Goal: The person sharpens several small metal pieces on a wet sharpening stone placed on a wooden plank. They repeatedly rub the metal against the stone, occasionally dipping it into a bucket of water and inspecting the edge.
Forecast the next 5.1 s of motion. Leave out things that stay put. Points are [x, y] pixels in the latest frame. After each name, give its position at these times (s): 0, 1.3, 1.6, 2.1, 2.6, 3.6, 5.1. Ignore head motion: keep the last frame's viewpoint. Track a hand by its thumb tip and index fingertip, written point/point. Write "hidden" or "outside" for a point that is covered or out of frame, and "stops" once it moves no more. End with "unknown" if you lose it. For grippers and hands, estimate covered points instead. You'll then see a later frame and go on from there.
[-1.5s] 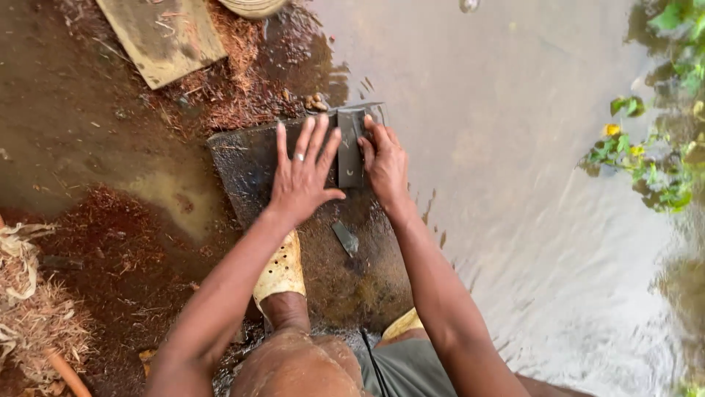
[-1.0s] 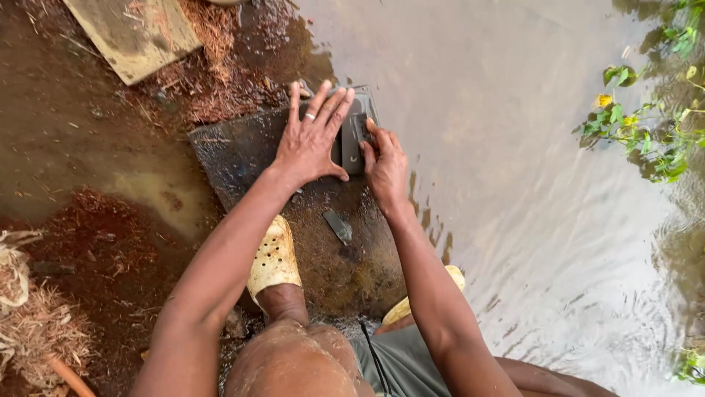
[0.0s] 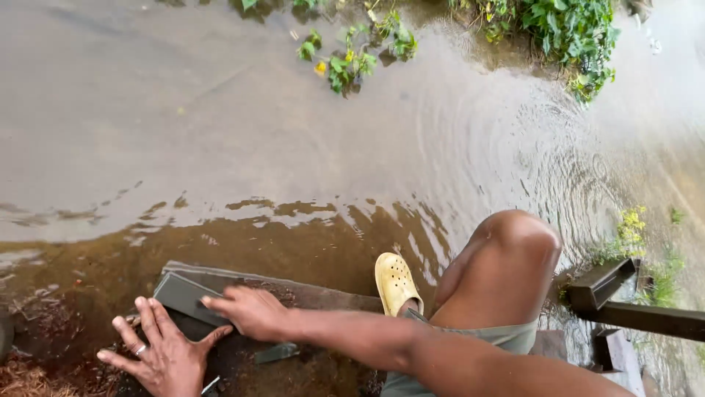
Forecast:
small slotted metal blade: [217, 305] [175, 284] [202, 288] [165, 278] [215, 315] [197, 303] [212, 316]
left hand: [230, 331]/[147, 301] [230, 329]/[150, 299] [230, 327]/[151, 299] [230, 327]/[151, 298] [232, 329]/[152, 300] [232, 328]/[151, 298] [228, 331]/[185, 333]
right hand: [214, 312]/[195, 295] [190, 293]/[181, 285] [208, 304]/[200, 297] [181, 292]/[171, 284] [215, 317]/[210, 312] [198, 308]/[189, 300] [215, 319]/[209, 316]

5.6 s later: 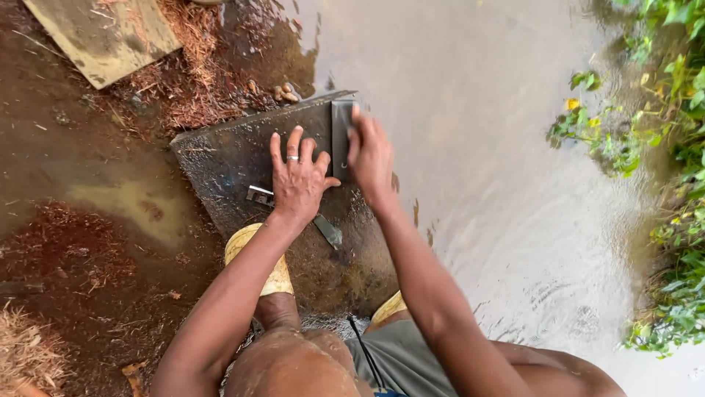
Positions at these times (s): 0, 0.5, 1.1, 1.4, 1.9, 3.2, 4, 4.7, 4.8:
small slotted metal blade: [349, 119] [351, 119] [351, 121] [349, 145] [349, 94] [346, 154] [348, 108] [346, 115] [350, 117]
right hand: [351, 136]/[348, 126] [346, 137]/[348, 125] [350, 135]/[349, 122] [347, 158]/[347, 147] [347, 121]/[348, 110] [346, 160]/[344, 151] [351, 129]/[347, 118] [347, 130]/[345, 116] [348, 136]/[347, 124]

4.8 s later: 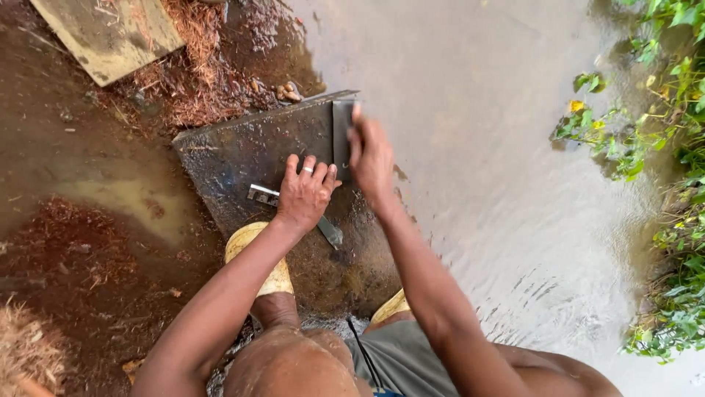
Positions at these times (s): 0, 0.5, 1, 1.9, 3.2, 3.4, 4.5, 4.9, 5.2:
small slotted metal blade: [352, 119] [350, 157] [356, 98] [347, 158] [361, 89] [378, 102] [346, 175] stops
left hand: [340, 185]/[332, 171] [340, 184]/[333, 170] [340, 185]/[333, 171] [339, 185]/[331, 170] [339, 186]/[331, 171] [338, 187]/[330, 171] [313, 255]/[314, 238] stops
right hand: [350, 138]/[349, 126] [351, 161]/[351, 153] [355, 125]/[355, 113] [349, 164]/[348, 153] [360, 103]/[368, 80] [377, 109]/[388, 89] [332, 184]/[346, 154] stops

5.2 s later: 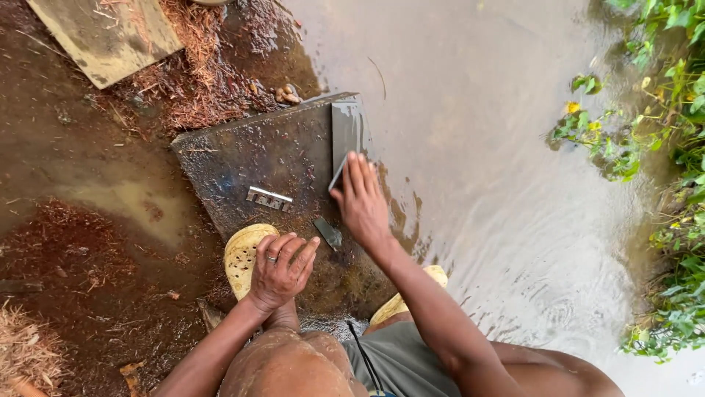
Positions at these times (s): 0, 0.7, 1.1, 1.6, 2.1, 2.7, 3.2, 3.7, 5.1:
small slotted metal blade: [342, 174] [339, 151] [337, 171] [342, 149] [344, 145] [357, 107] [354, 167] [351, 121] [338, 152]
left hand: [310, 254]/[317, 238] [310, 254]/[317, 238] [310, 254]/[317, 238] [312, 253]/[318, 238] [319, 217]/[307, 203] [332, 186]/[314, 175] [331, 188]/[312, 174] [332, 185]/[312, 167] [315, 122]/[334, 106]
right hand: [328, 186]/[344, 157] [326, 166]/[345, 137] [323, 180]/[342, 150] [328, 166]/[347, 137] [329, 159]/[351, 132] [339, 125]/[364, 105] [340, 161]/[362, 148] [337, 133]/[358, 111] [327, 174]/[340, 140]

